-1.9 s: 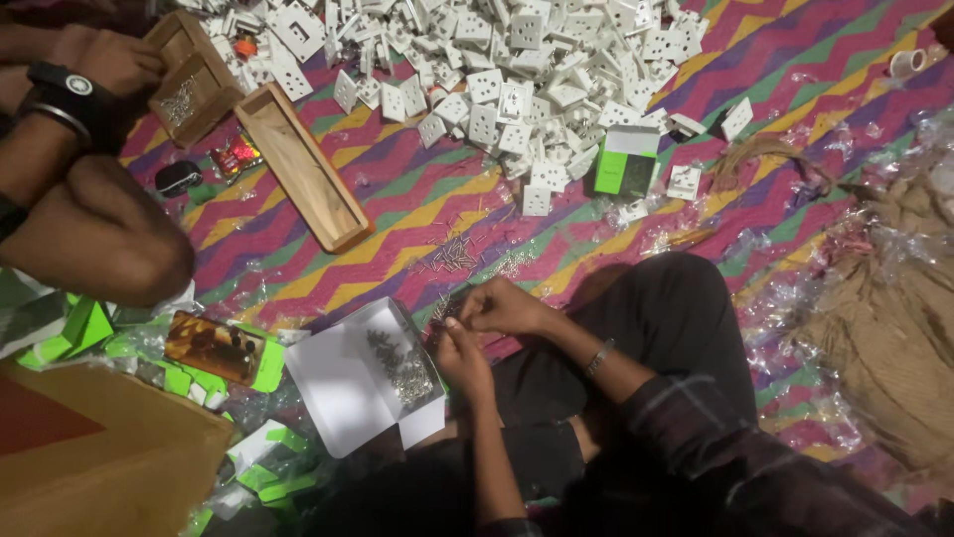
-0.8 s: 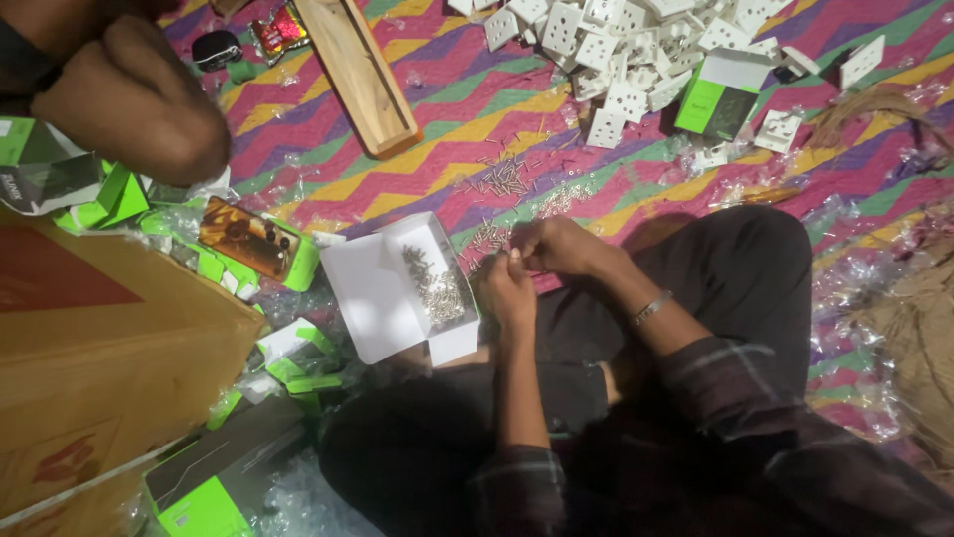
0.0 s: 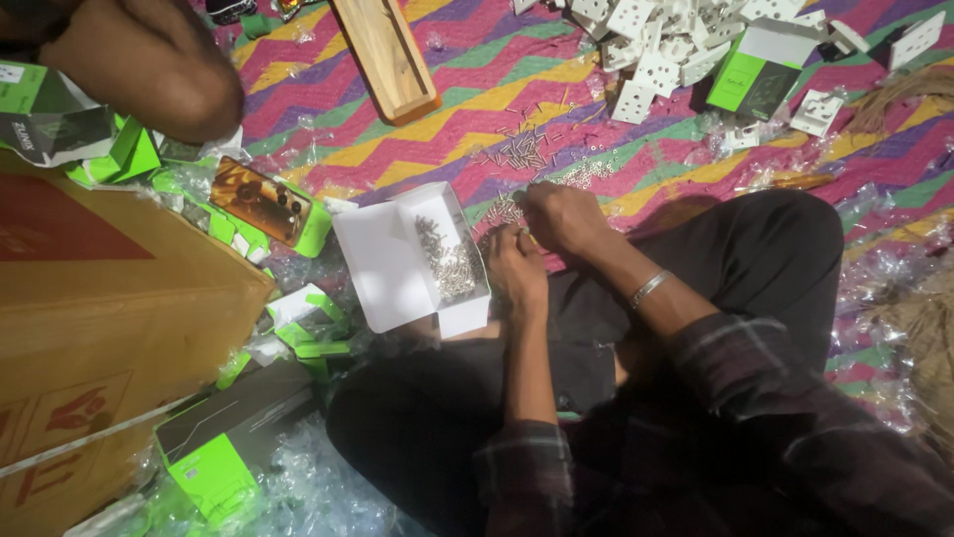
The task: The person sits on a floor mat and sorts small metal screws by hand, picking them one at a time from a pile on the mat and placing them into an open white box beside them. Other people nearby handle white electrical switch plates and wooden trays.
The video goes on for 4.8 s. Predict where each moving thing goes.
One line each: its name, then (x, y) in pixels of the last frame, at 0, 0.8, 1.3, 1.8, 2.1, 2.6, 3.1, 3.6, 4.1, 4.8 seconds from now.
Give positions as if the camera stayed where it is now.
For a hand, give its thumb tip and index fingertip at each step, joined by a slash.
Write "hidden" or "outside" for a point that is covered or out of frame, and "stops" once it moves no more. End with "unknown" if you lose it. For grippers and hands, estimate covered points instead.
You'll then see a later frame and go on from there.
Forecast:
left hand: (522, 234)/(518, 226) (524, 226)/(521, 220) (523, 224)/(523, 224) (521, 219)/(523, 220) (517, 218)/(521, 217) (516, 216)/(523, 219) (515, 214)/(519, 215) (520, 215)/(525, 218) (524, 231)/(503, 210) (522, 224)/(515, 212)
right hand: (528, 207)/(527, 205) (528, 233)/(522, 205) (532, 215)/(528, 206) (532, 214)/(528, 205) (534, 212)/(526, 208) (523, 213)/(528, 219) (538, 219)/(537, 220) (557, 198)/(557, 185) (530, 200)/(525, 173) (526, 229)/(517, 216)

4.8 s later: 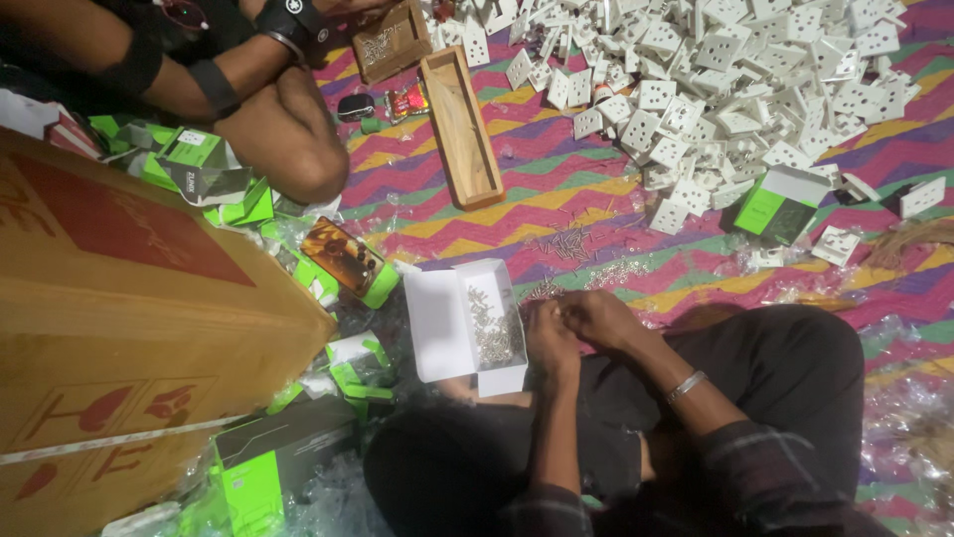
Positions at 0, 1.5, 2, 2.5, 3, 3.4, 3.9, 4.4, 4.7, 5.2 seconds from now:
left hand: (560, 314)/(555, 302) (550, 302)/(565, 311) (556, 307)/(554, 308) (557, 311)/(555, 310) (552, 309)/(551, 308) (550, 304)/(551, 307) (564, 311)/(563, 322) (556, 328)/(550, 312) (558, 336)/(550, 312) (554, 316)/(548, 308)
right hand: (564, 319)/(557, 306) (558, 308)/(547, 305) (566, 314)/(561, 293) (568, 309)/(563, 305) (564, 304)/(558, 296) (577, 293)/(577, 298) (571, 327)/(572, 321) (574, 309)/(574, 309) (576, 313)/(574, 311) (565, 327)/(560, 317)

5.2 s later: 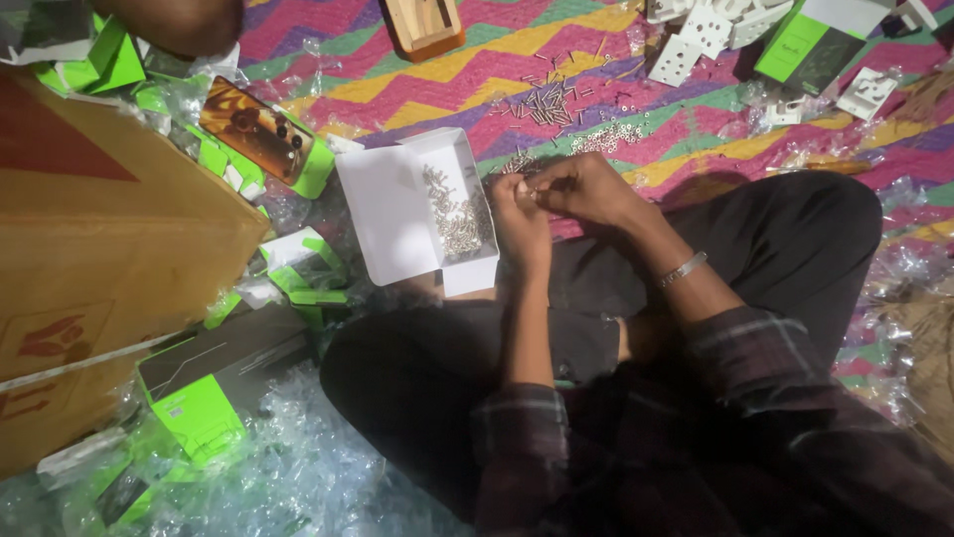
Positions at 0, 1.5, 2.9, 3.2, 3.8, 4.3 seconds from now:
left hand: (524, 187)/(518, 178) (509, 164)/(509, 165) (535, 188)/(532, 190) (528, 204)/(515, 186) (531, 202)/(521, 183) (535, 184)/(535, 178)
right hand: (537, 199)/(531, 189) (527, 174)/(520, 175) (543, 192)/(542, 182) (552, 162)/(556, 147) (544, 190)/(547, 183) (543, 197)/(545, 184)

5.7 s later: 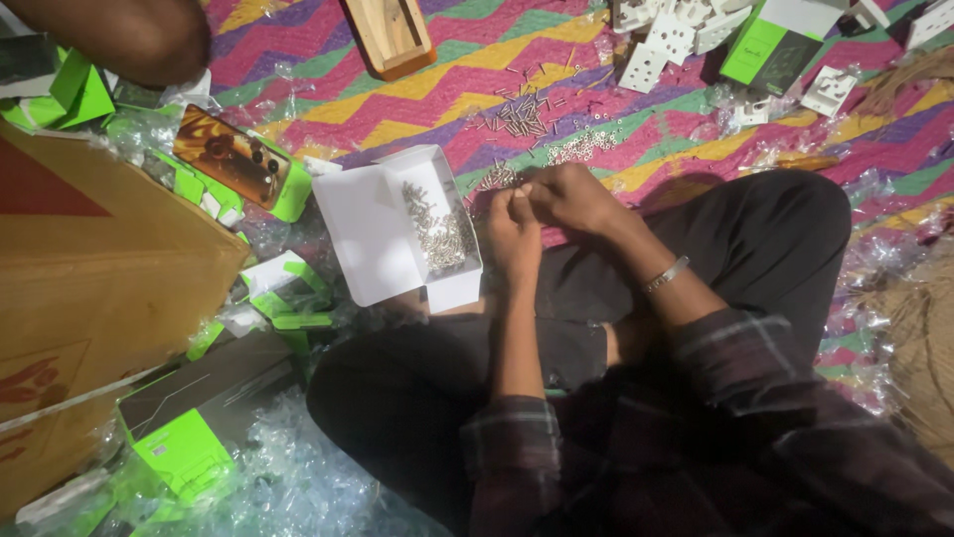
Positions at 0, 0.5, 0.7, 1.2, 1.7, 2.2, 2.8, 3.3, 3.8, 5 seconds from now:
left hand: (520, 192)/(522, 191) (512, 188)/(525, 198) (515, 189)/(518, 187) (516, 190)/(528, 199) (516, 187)/(519, 203) (511, 188)/(517, 202) (525, 190)/(519, 211) (511, 189)/(518, 204) (511, 194)/(507, 192) (520, 198)/(519, 197)
right hand: (529, 189)/(529, 189) (529, 203)/(527, 202) (527, 197)/(527, 200) (531, 208)/(533, 203) (535, 209)/(533, 204) (550, 191)/(551, 180) (532, 221)/(532, 208) (532, 202)/(532, 201) (521, 184)/(519, 173) (530, 200)/(525, 185)

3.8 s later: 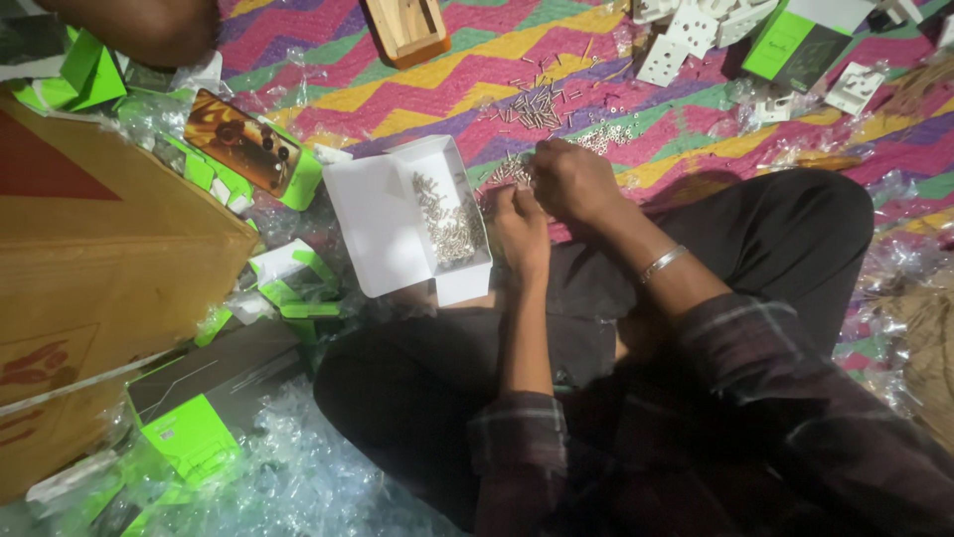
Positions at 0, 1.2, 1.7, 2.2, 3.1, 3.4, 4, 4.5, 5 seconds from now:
left hand: (522, 187)/(518, 185) (531, 192)/(529, 190) (533, 195)/(531, 192) (529, 188)/(531, 188) (536, 184)/(539, 189) (518, 183)/(524, 193) (519, 186)/(515, 184) (529, 190)/(524, 183) (532, 188)/(529, 185)
right hand: (533, 177)/(530, 166) (541, 193)/(537, 178) (547, 184)/(541, 180) (540, 185)/(538, 185) (550, 203)/(544, 195) (537, 174)/(543, 159) (525, 192)/(531, 178) (531, 180)/(530, 174) (545, 190)/(534, 178)

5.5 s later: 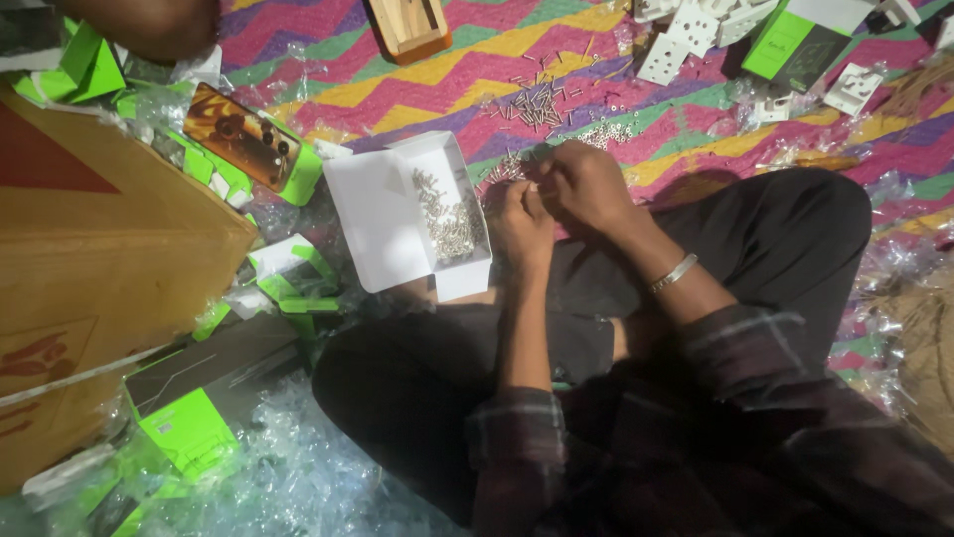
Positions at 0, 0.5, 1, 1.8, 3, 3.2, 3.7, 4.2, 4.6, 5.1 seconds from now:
left hand: (531, 189)/(529, 182) (530, 187)/(527, 183) (527, 184)/(522, 177) (523, 183)/(534, 202) (521, 194)/(518, 184) (521, 194)/(518, 186) (519, 192)/(512, 182) (524, 190)/(518, 174) (529, 193)/(526, 184) (543, 198)/(539, 184)
right hand: (552, 179)/(543, 171) (555, 171)/(544, 168) (548, 172)/(541, 172) (568, 168)/(566, 160) (522, 192)/(528, 173) (522, 194)/(529, 177) (519, 193)/(525, 179) (526, 182)/(530, 184) (541, 184)/(538, 174) (551, 178)/(545, 171)

